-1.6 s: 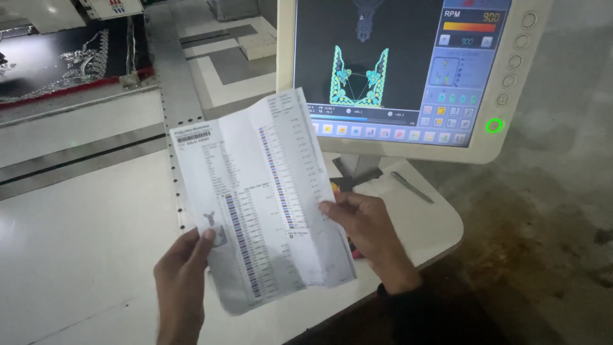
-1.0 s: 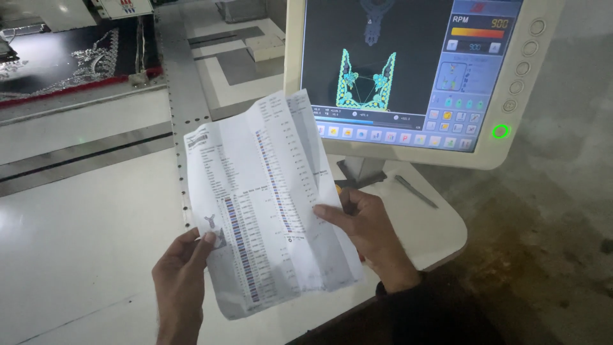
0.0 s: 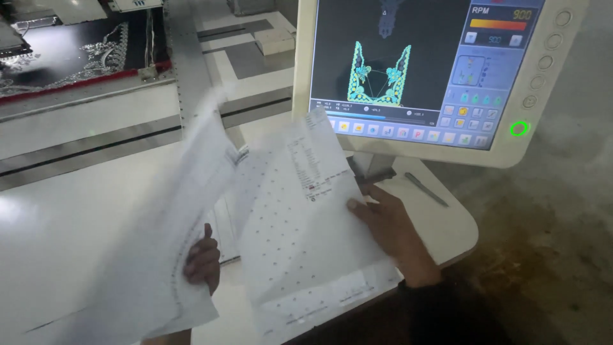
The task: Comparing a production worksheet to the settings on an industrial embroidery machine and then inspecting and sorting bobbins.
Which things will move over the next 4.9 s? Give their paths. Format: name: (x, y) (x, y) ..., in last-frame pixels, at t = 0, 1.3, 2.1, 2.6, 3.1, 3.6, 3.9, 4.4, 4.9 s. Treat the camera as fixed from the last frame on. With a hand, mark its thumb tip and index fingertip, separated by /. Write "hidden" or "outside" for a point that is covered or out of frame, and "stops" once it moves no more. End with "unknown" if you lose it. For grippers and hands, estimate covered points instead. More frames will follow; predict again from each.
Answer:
stapled paper worksheet: hidden (268, 182) hidden (334, 211) (332, 235) (320, 193) stops
left hand: (188, 233)/(203, 235) (220, 298)/(241, 287) (240, 227)/(237, 222) (259, 233)/(263, 239) (281, 244)/(279, 239) (296, 213)/(277, 198) (319, 157)/(281, 106) (325, 152)/(286, 92) (323, 153)/(284, 89)
right hand: (349, 198)/(348, 189) (380, 194)/(372, 188) (343, 202)/(331, 194) (354, 205)/(357, 192) (408, 171)/(418, 150) (426, 161)/(436, 138) (396, 162)/(405, 136) (384, 152)/(393, 126) (389, 93)/(403, 59)

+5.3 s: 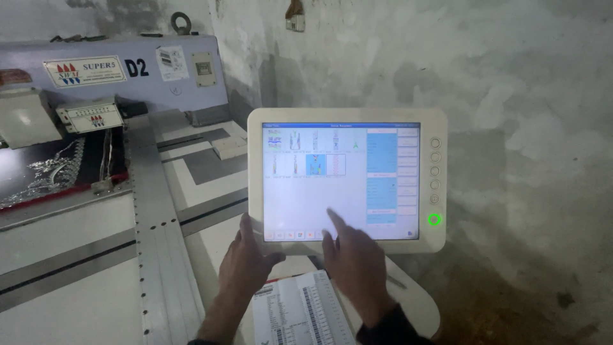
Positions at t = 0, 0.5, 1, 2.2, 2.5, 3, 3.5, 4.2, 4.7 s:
right hand: (325, 231)/(330, 207) (295, 270)/(290, 238) (310, 270)/(308, 243) (311, 259)/(313, 228) (311, 257)/(316, 250) (313, 263)/(319, 254) (316, 260)/(322, 247) (315, 261)/(321, 246) (313, 261)/(319, 242)

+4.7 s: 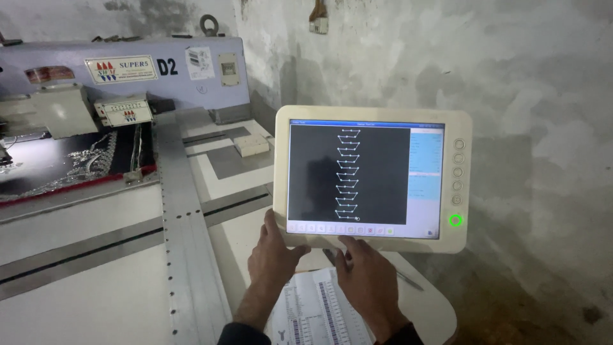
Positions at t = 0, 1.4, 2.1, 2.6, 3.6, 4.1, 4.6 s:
stapled paper worksheet: (314, 310) (314, 310) (314, 310) (314, 310) (314, 310) (319, 333) (319, 330)
left hand: (310, 249)/(275, 213) (310, 249)/(273, 214) (309, 251)/(277, 215) (310, 250)/(275, 215) (316, 289)/(275, 247) outside/(295, 330) (321, 332)/(293, 321)
right hand: (333, 255)/(339, 237) (387, 262)/(395, 237) (402, 260)/(409, 244) (363, 263)/(362, 257) (343, 316)/(344, 302) outside/(322, 341) outside

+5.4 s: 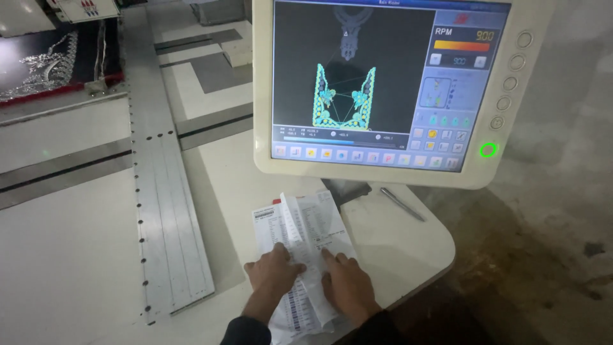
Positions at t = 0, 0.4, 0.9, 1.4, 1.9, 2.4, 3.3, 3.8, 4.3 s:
stapled paper worksheet: (306, 259) (306, 257) (305, 259) (301, 263) (288, 266) (281, 251) (281, 251) hidden hidden
left hand: (303, 267)/(288, 263) (302, 266)/(289, 262) (299, 255)/(287, 260) (273, 259)/(269, 269) (232, 253)/(236, 261) (289, 252)/(302, 251) outside unknown
right hand: (322, 272)/(325, 250) (320, 269)/(323, 246) (310, 268)/(318, 249) (302, 271)/(319, 246) (306, 278)/(322, 245) (345, 225)/(345, 222) outside unknown

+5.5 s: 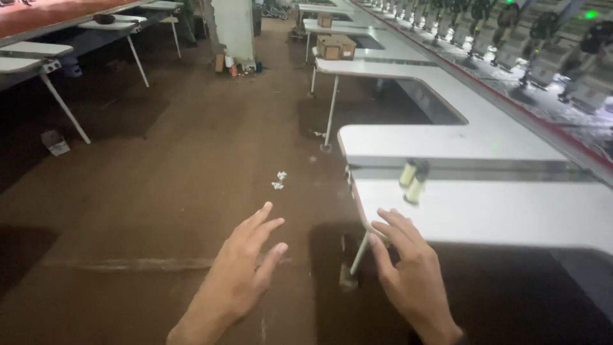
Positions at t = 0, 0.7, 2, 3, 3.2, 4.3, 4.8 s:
torn dark cardboard bobbin box: (329, 49) (329, 49) (329, 49) (327, 40) (328, 46) (328, 18) (328, 18)
left hand: (283, 248)/(282, 220) (284, 65)/(287, 65) (306, 24)/(309, 18) (326, 33)/(329, 36) (326, 36)/(330, 38) (335, 26)/(339, 29) (339, 27)/(336, 33)
right hand: (372, 240)/(370, 221) (321, 72)/(321, 71) (325, 32)/(330, 29) (339, 33)/(341, 39) (346, 40)/(346, 46) (336, 39)/(340, 37) (339, 31)/(342, 31)

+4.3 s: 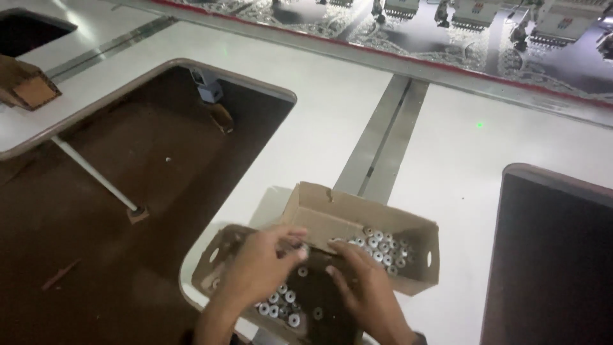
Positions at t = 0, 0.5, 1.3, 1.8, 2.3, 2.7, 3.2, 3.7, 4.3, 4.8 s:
metal bobbin case: (303, 249) (365, 263) (376, 238) (373, 237) (362, 232) (354, 234) (361, 246) (358, 242) (369, 242) (394, 245)
small metal bobbin: hidden hidden hidden hidden (352, 230) (352, 233) (359, 246) (357, 242) (368, 242) (393, 245)
left hand: (305, 254)/(309, 236) (340, 258)/(341, 278) (336, 233)/(338, 235) (339, 245)/(341, 242) (351, 238)/(354, 219) (341, 238)/(352, 206) (338, 233)/(341, 236) (352, 234)/(361, 239) (377, 264)/(384, 273) (307, 217)/(315, 221)
right hand: (330, 275)/(328, 249) (364, 276)/(361, 254) (377, 248)/(375, 238) (374, 245)/(373, 236) (364, 240)/(364, 232) (357, 242)/(356, 232) (362, 254)/(357, 238) (360, 245)/(354, 233) (373, 251)/(368, 238) (399, 253)/(394, 238)

